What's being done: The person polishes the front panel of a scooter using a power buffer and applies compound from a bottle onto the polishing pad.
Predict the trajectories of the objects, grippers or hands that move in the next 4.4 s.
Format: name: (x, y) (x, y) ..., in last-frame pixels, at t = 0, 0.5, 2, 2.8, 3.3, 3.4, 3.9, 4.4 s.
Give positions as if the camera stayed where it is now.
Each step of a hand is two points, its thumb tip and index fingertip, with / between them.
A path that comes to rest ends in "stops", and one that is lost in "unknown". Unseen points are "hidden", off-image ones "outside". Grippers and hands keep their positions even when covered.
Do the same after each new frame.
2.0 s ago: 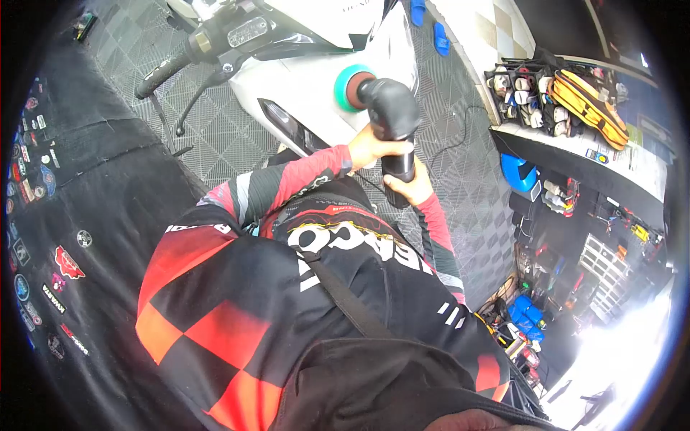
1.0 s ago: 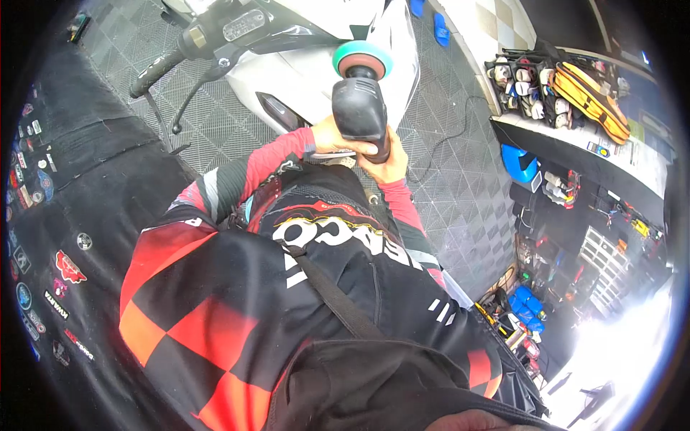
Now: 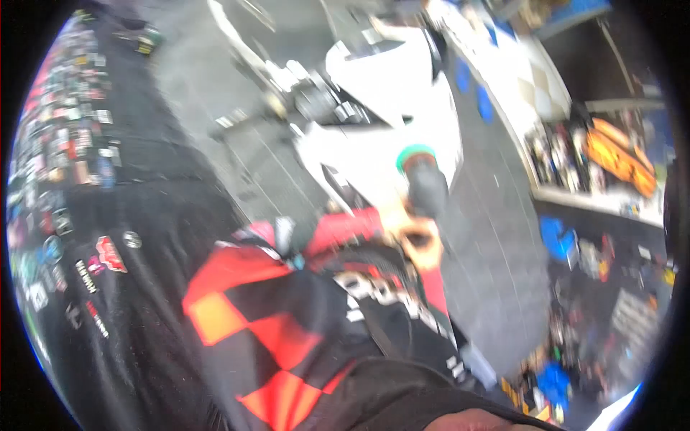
black power buffer with green pad: (425, 189) (429, 195) (431, 197) (432, 196) (441, 178) (442, 172) (428, 176) (411, 178)
left hand: (430, 225)/(422, 232) (448, 222)/(443, 207) (449, 223)/(447, 208) (451, 219)/(452, 206) (459, 205)/(453, 190) (461, 200)/(454, 186) (444, 207)/(445, 188) (425, 220)/(435, 194)
right hand: (405, 231)/(423, 215) (419, 245)/(429, 224) (422, 249)/(424, 231) (433, 250)/(436, 224) (427, 233)/(437, 211) (428, 228)/(442, 206) (423, 228)/(442, 204) (411, 222)/(437, 197)

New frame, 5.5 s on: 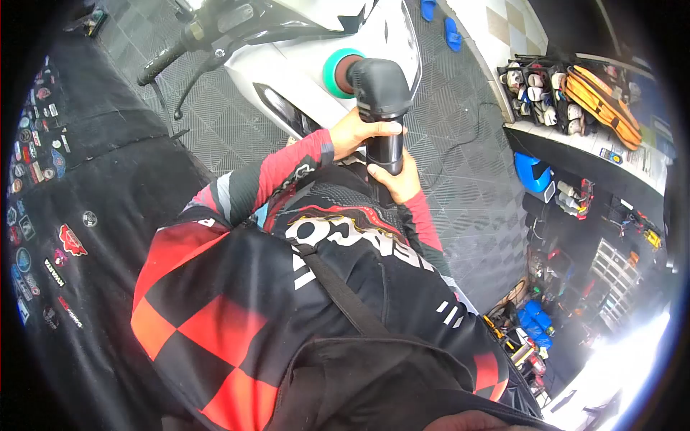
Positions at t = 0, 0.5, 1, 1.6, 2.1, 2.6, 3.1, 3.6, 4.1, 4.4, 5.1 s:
black power buffer with green pad: (378, 101) (369, 98) (381, 94) (386, 107) (393, 96) (364, 97) (389, 103) (395, 93) (400, 125) (409, 133) (410, 146)
left hand: (398, 127)/(403, 115) (397, 120)/(398, 114) (403, 119)/(411, 109) (408, 128)/(414, 120) (403, 129)/(415, 114) (365, 147)/(385, 120) (400, 135)/(404, 120) (420, 115)/(417, 99) (419, 149)/(417, 132) (434, 152)/(427, 139) (428, 167)/(427, 159)
right hand: (370, 165)/(380, 138) (377, 163)/(380, 136) (385, 158)/(399, 128) (389, 167)/(398, 137) (380, 160)/(408, 128) (356, 149)/(389, 120) (367, 163)/(381, 141) (411, 150)/(409, 119) (416, 174)/(412, 138) (419, 181)/(410, 155) (418, 196)/(413, 174)

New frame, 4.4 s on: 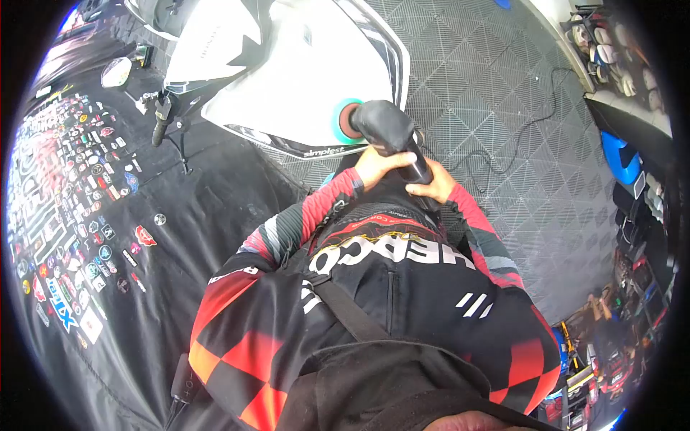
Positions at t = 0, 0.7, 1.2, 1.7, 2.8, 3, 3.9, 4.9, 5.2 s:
black power buffer with green pad: (386, 131) (395, 145) (367, 133) (383, 131) (405, 168) (369, 134) (362, 123) (362, 133) (401, 170)
left hand: (411, 153)/(410, 135) (408, 171)/(415, 159) (383, 158)/(388, 144) (394, 155)/(399, 143) (415, 185)/(419, 173) (379, 153)/(387, 139) (376, 148)/(384, 133) (380, 149)/(387, 145) (416, 173)/(415, 177)
right hand: (406, 187)/(404, 154) (408, 204)/(411, 175) (379, 191)/(383, 169) (384, 189)/(387, 174) (395, 211)/(396, 203) (365, 189)/(372, 175) (368, 186)/(373, 176) (366, 187)/(372, 171) (393, 207)/(394, 200)

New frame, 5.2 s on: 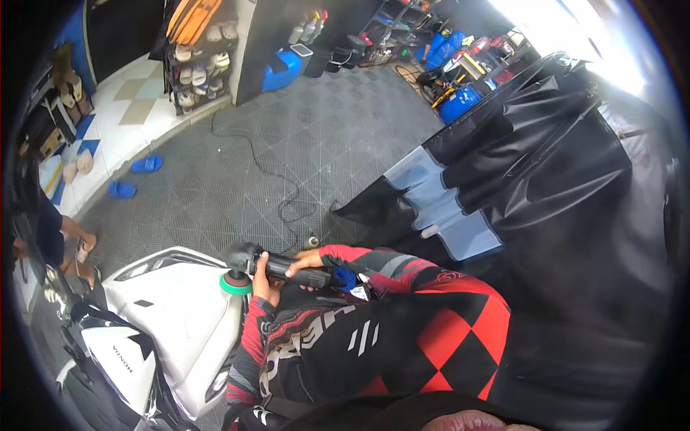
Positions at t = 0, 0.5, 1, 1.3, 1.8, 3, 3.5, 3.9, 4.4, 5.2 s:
black power buffer with green pad: (259, 265) (211, 287) (265, 259) (212, 271) (252, 264) (251, 271) (244, 272) (218, 286) (250, 271) (220, 297)
left hand: (260, 253)/(267, 255) (221, 273)/(226, 269) (271, 247)/(273, 251) (223, 263)/(230, 263) (262, 253)/(263, 254) (262, 264)/(259, 261) (255, 268)/(255, 265) (228, 279)/(223, 275) (262, 264)/(257, 260) (234, 288)/(229, 283)
right hand: (285, 271)/(287, 274) (256, 287)/(250, 288) (292, 265)/(296, 273) (253, 280)/(252, 282) (288, 270)/(287, 271) (285, 280)/(285, 283) (280, 286)/(279, 289) (256, 295)/(259, 300) (285, 282)/(284, 282) (265, 298)/(257, 293)

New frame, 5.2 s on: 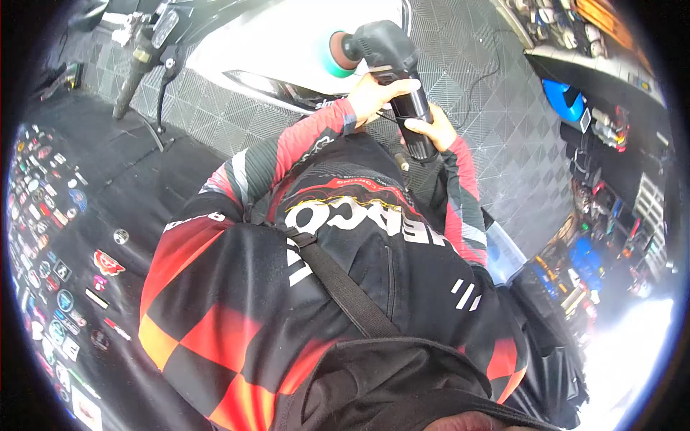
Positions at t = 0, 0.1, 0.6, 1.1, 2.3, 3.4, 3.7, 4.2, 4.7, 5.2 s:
black power buffer with green pad: (390, 65) (393, 63) (383, 62) (396, 52) (403, 59) (408, 92) (377, 74) (404, 88) (402, 89) (383, 73)
left hand: (415, 84)/(412, 76) (414, 85)/(412, 76) (408, 77)/(411, 69) (417, 61)/(419, 56) (427, 77)/(422, 68) (426, 127)/(423, 107) (400, 114)/(401, 86) (421, 124)/(416, 101) (423, 123)/(417, 97) (407, 109)/(404, 85)
right hand: (403, 122)/(399, 109) (403, 123)/(398, 112) (405, 122)/(405, 100) (414, 112)/(414, 101) (411, 117)/(409, 104) (414, 135)/(432, 110) (397, 116)/(412, 86) (408, 132)/(426, 106) (409, 131)/(425, 105) (392, 118)/(410, 91)

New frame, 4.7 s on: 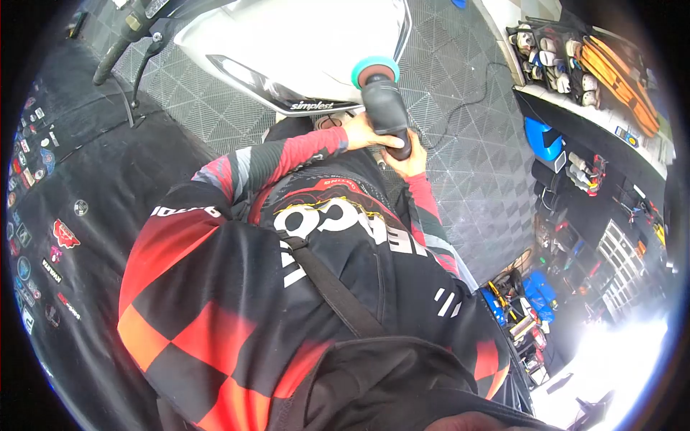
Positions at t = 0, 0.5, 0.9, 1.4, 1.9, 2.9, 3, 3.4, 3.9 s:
black power buffer with green pad: (384, 105) (369, 86) (369, 88) (377, 82) (384, 78) (379, 88) (388, 94) (370, 85) (381, 88)
left hand: (398, 142)/(397, 116) (385, 127)/(387, 102) (385, 130)/(385, 103) (391, 121)/(390, 97) (395, 118)/(393, 96) (394, 126)/(395, 98) (400, 130)/(399, 108) (390, 121)/(391, 100) (394, 123)/(394, 103)
right hand: (382, 147)/(403, 125) (367, 132)/(392, 108) (365, 134)/(388, 112) (372, 125)/(394, 102) (376, 125)/(398, 102) (380, 134)/(404, 108) (384, 142)/(407, 118) (375, 136)/(399, 110) (377, 138)/(402, 114)

